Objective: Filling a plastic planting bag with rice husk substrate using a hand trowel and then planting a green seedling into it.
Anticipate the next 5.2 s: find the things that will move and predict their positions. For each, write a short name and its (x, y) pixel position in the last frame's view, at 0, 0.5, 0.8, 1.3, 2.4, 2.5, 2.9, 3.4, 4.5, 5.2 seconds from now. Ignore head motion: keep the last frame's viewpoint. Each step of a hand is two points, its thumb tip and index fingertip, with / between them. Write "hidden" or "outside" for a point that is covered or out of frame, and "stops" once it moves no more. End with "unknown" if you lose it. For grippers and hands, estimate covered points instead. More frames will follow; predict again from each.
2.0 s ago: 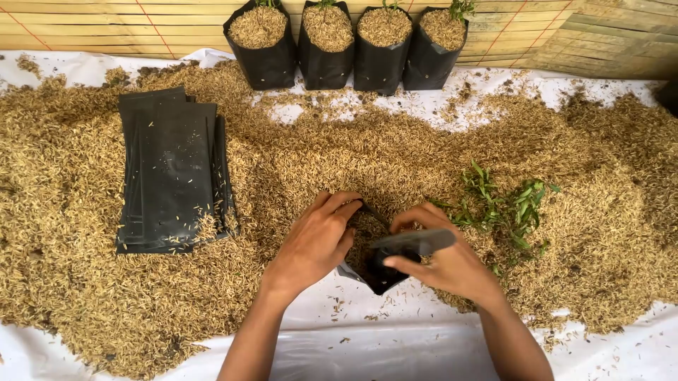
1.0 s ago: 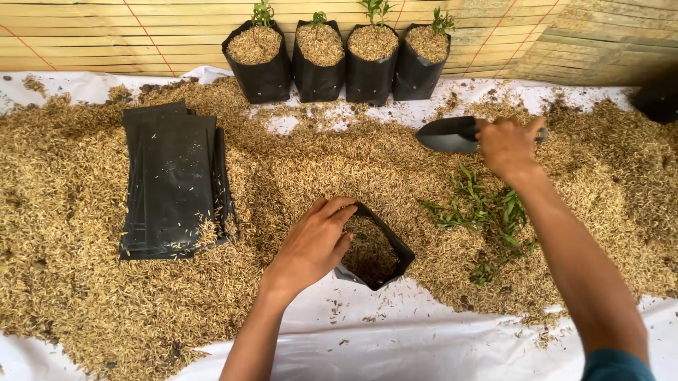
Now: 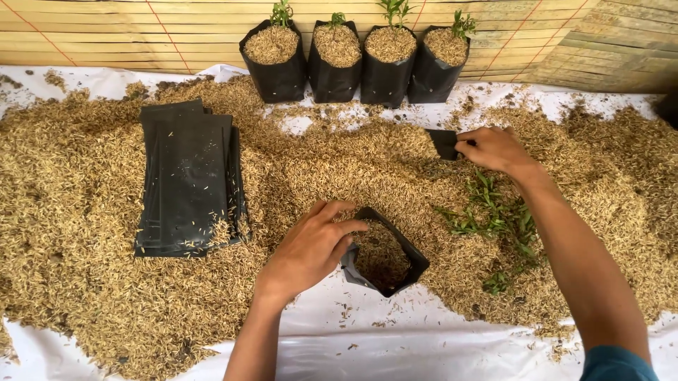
black hand trowel: (447, 144) (453, 199) (437, 228) (488, 159) (418, 156) (412, 157) (435, 147) (431, 236) (418, 257) (430, 242)
left hand: (347, 242)/(365, 227) (341, 254)/(347, 261) (345, 253)/(349, 259) (353, 250)/(355, 222) (350, 249)/(354, 226) (348, 249)/(354, 224) (342, 251)/(352, 237) (348, 256)/(349, 252) (348, 245)/(356, 232) (361, 236)/(370, 217)
right hand: (454, 146)/(458, 140) (479, 198)/(464, 190) (450, 231)/(452, 194) (510, 159)/(497, 152) (430, 159)/(427, 153) (424, 163)/(422, 156) (449, 151)/(448, 145) (446, 238)/(442, 233) (413, 256)/(407, 257) (424, 239)/(426, 248)

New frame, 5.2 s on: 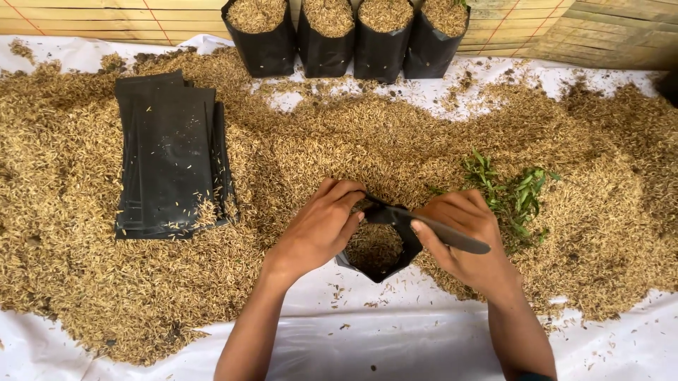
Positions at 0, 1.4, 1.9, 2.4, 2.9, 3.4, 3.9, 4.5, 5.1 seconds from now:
black hand trowel: (424, 225) (405, 241) (411, 258) (422, 258) (432, 263) (430, 246) (430, 244) (417, 252) (414, 244)
left hand: (353, 220)/(363, 200) (336, 222)/(353, 198) (344, 220)/(354, 198) (337, 272)/(354, 254) (377, 232)/(383, 223) (365, 231)/(395, 215) (352, 214)/(356, 206) (351, 214)/(359, 198) (317, 209)/(347, 201)
right hand: (418, 223)/(420, 232) (398, 243)/(394, 233) (401, 260)/(398, 254) (412, 258)/(401, 248) (431, 267)/(413, 258) (434, 255)/(422, 240) (423, 245)/(418, 231) (414, 255)/(401, 238) (407, 243)/(402, 227)

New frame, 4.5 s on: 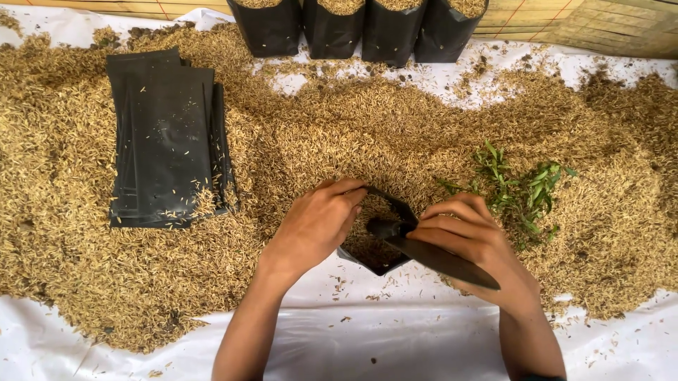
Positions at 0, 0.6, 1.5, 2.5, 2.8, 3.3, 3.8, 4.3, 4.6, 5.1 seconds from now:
black hand trowel: (426, 252) (422, 242) (422, 253) (485, 260) (459, 110) (466, 96) (441, 115) (448, 111) (445, 138) (432, 179)
left hand: (357, 208)/(365, 191) (320, 202)/(353, 194) (336, 211)/(361, 204) (359, 204)/(368, 186) (360, 206)/(369, 185) (357, 206)/(370, 191) (357, 206)/(370, 190) (352, 208)/(362, 196) (346, 213)/(351, 196) (349, 212)/(351, 193)
right hand: (423, 256)/(409, 237) (415, 241)/(410, 225) (413, 258)/(407, 245) (436, 230)/(449, 234) (482, 112)/(486, 96) (485, 102)/(487, 100) (454, 120)/(446, 114) (464, 110)/(469, 106) (467, 138)/(462, 126) (444, 171)/(465, 152)

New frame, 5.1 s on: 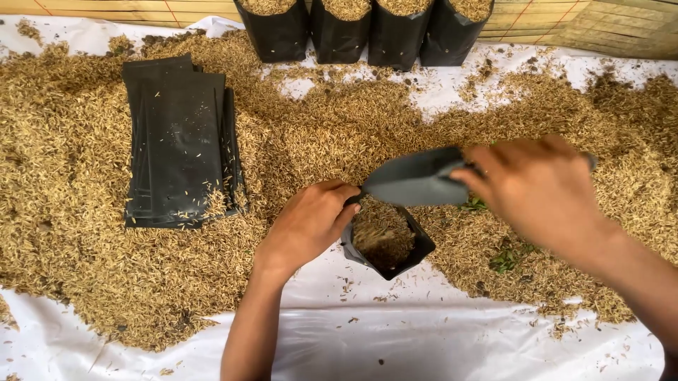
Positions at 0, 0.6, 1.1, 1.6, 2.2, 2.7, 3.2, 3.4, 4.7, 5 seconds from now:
black hand trowel: (440, 177) (455, 117) (450, 118) (464, 142) (467, 229) (513, 144) (448, 235) (454, 244) (422, 250) (436, 240)
left hand: (358, 209)/(360, 192) (353, 211)/(359, 201) (354, 212)/(363, 203) (359, 214)/(362, 196) (362, 215)/(362, 195) (371, 244)/(358, 254) (361, 210)/(368, 197) (361, 208)/(373, 194) (367, 204)/(377, 188) (369, 207)/(378, 191)
right hand: (451, 168)/(472, 150) (469, 121)/(468, 119) (467, 117)/(472, 123) (487, 144)/(486, 143) (477, 235)/(517, 213) (499, 181)/(497, 159) (433, 237)/(428, 238) (431, 242)/(432, 249) (410, 245)/(410, 242) (428, 237)/(426, 231)

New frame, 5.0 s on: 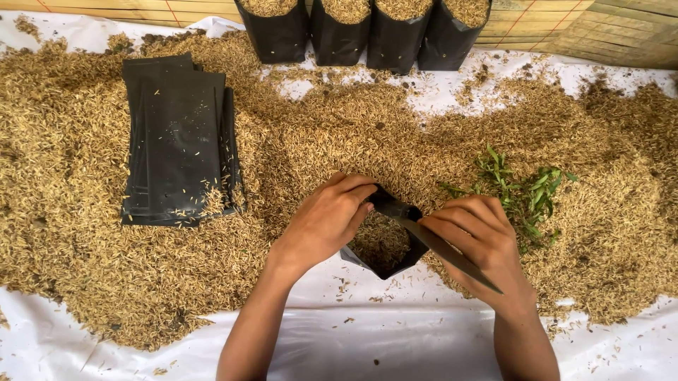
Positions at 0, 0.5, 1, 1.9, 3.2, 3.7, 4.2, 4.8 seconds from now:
black hand trowel: (432, 241) (443, 249) (447, 249) (443, 261) (461, 246) (466, 214) (442, 211) (422, 245)
left hand: (366, 208)/(376, 193) (378, 217)/(393, 198) (370, 216)/(385, 203) (366, 206)/(372, 186) (369, 208)/(373, 188) (361, 212)/(373, 200) (343, 212)/(353, 203) (345, 211)/(355, 198)
right hand: (424, 238)/(422, 232) (440, 250)/(436, 237) (437, 246)/(440, 244) (427, 259)/(429, 259) (448, 246)/(455, 254) (450, 210)/(449, 208) (429, 208)/(424, 207) (409, 243)/(408, 242)

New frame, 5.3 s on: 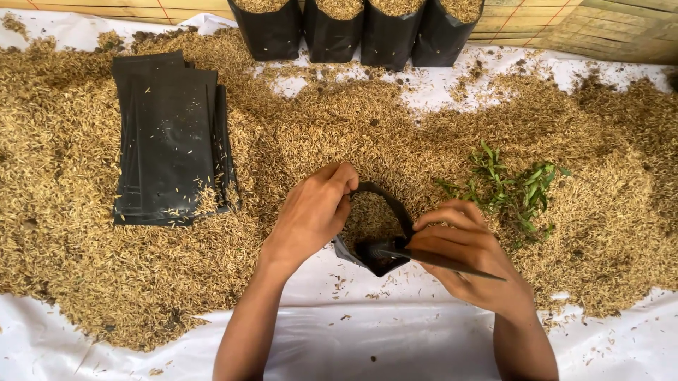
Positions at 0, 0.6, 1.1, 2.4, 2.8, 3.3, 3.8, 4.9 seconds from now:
black hand trowel: (426, 257) (419, 252) (426, 234) (399, 95) (445, 106) (405, 76) (404, 83) (352, 76)
right hand: (413, 258)/(414, 261) (403, 251)/(399, 240) (399, 236)/(403, 231) (425, 109)/(412, 97) (475, 112)/(461, 90) (447, 107)/(414, 81) (429, 102)/(412, 85) (387, 93)/(370, 78)

